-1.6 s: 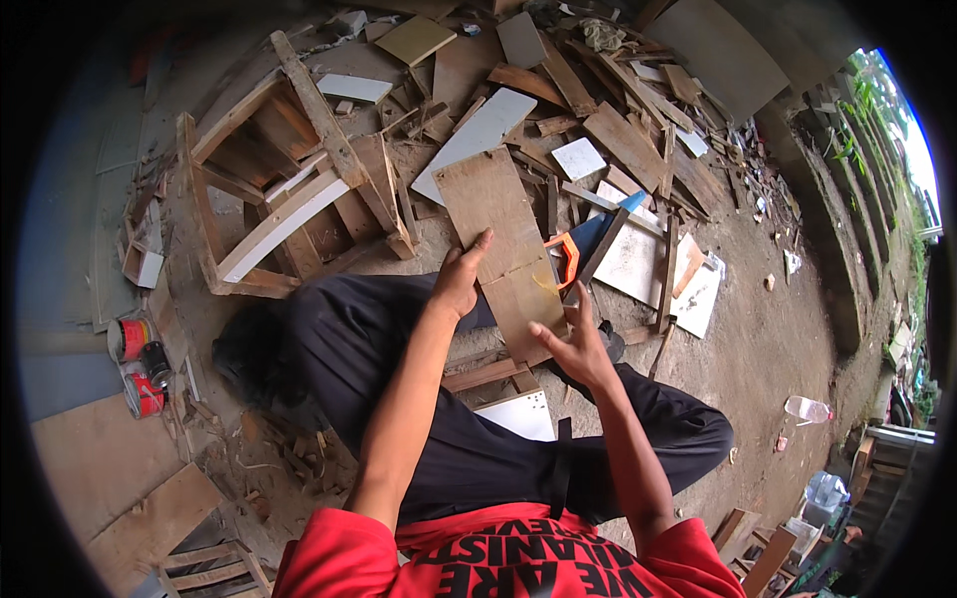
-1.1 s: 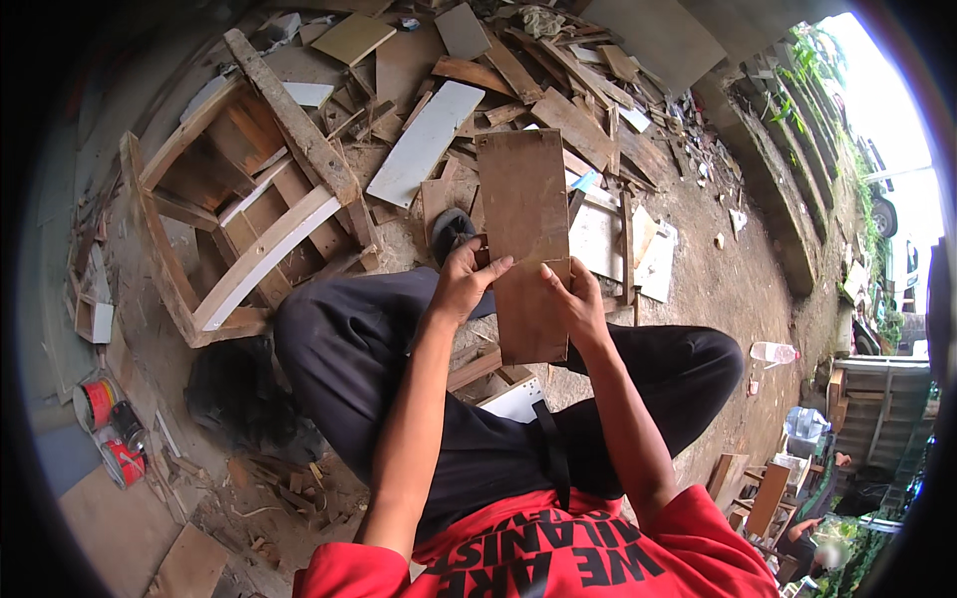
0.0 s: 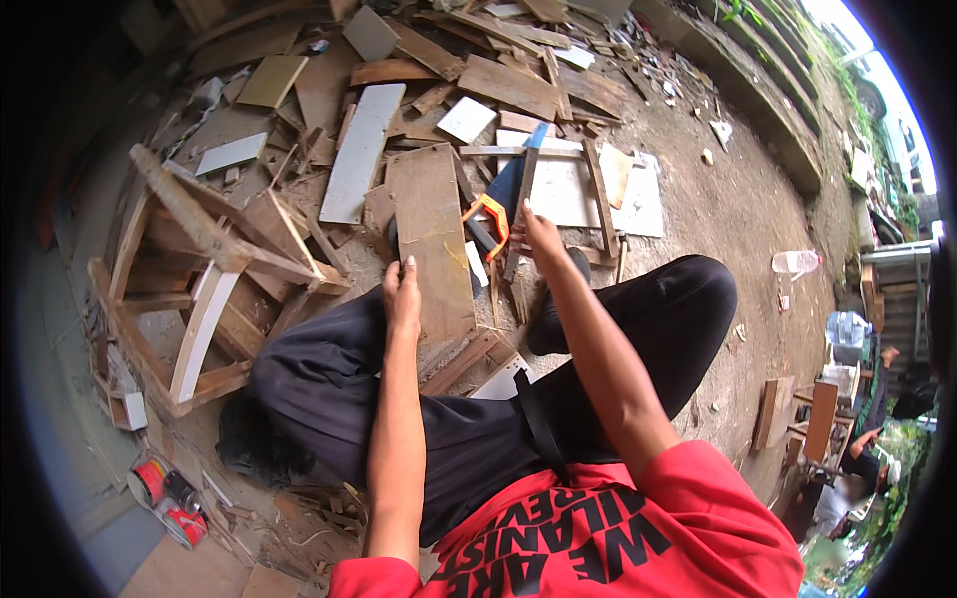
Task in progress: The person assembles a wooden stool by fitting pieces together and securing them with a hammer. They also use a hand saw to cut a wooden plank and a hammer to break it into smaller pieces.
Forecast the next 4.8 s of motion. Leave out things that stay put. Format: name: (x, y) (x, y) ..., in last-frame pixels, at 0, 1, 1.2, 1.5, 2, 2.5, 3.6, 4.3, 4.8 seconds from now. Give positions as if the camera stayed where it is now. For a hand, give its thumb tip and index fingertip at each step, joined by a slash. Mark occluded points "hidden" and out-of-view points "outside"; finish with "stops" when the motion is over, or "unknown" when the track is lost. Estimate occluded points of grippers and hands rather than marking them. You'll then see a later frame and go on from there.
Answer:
thin brown plywood plank: (431, 239) (593, 192) (600, 214) (599, 218) (600, 219) (599, 219) (636, 294) (633, 302) hidden
claw hammer with wooden handle: hidden (622, 287) (646, 270) (624, 229) (613, 217) (628, 218) (645, 348) (631, 331) (633, 318)
left hand: (408, 257)/(415, 266) (574, 183)/(567, 184) (591, 202)/(577, 206) (588, 208)/(565, 218) (588, 209)/(565, 221) (588, 209)/(566, 221) (610, 323)/(620, 302) (599, 342)/(611, 315) unknown
right hand: (521, 202)/(515, 219) (627, 265)/(623, 274) (651, 255)/(645, 258) (623, 219)/(620, 224) (611, 209)/(613, 216) (626, 199)/(622, 212) (646, 334)/(642, 343) (630, 321)/(628, 329) (630, 308)/(632, 310)

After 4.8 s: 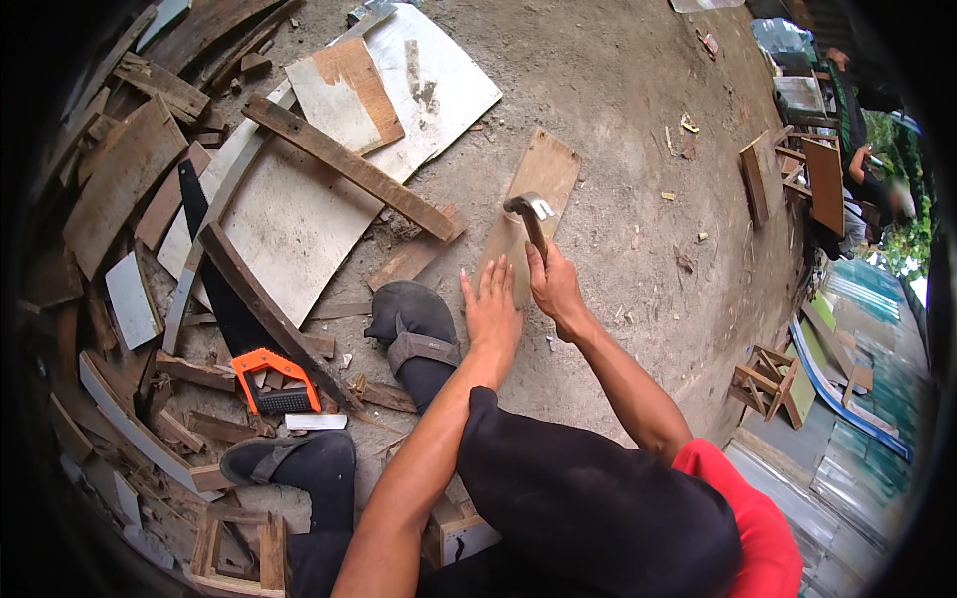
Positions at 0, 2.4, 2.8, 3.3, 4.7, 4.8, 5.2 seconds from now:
claw hammer with wooden handle: (544, 257) (566, 263) (563, 261) (548, 261) (571, 273) (570, 276) (583, 287)
right hand: (531, 250)/(536, 240) (554, 257)/(560, 258) (555, 250)/(557, 253) (538, 255)/(541, 245) (560, 263)/(558, 261) (557, 264)/(559, 262) (573, 269)/(574, 278)

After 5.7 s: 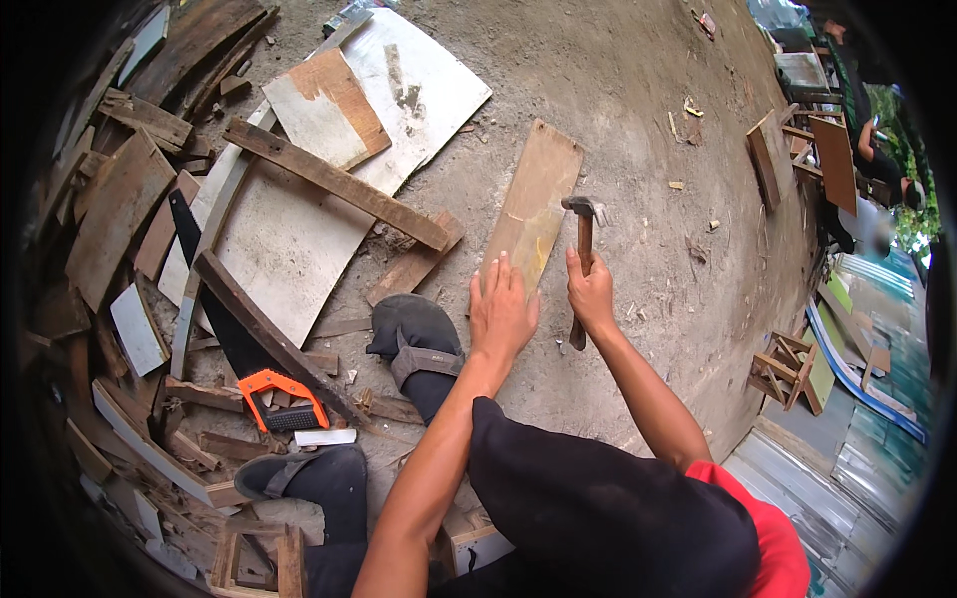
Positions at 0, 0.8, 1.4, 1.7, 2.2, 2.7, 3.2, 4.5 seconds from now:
thin brown plywood plank: (529, 215) (343, 247) (303, 279) (290, 290) (306, 278) (304, 276) (305, 279) (311, 260)
claw hammer with wooden handle: (583, 268) (602, 243) (475, 296) (460, 267) (416, 214) (419, 192) (394, 199) (490, 265)
left hand: (531, 298)/(512, 260) (398, 298)/(370, 272) (340, 290)/(343, 289) (332, 264)/(303, 246) (331, 219)/(299, 212) (329, 220)/(299, 217) (329, 219)/(300, 217) (324, 195)/(306, 207)
right hand: (571, 249)/(572, 264) (596, 225)/(586, 210) (455, 298)/(464, 302) (443, 252)/(438, 265) (407, 211)/(394, 205) (413, 181)/(399, 201) (379, 201)/(377, 206) (490, 271)/(478, 278)

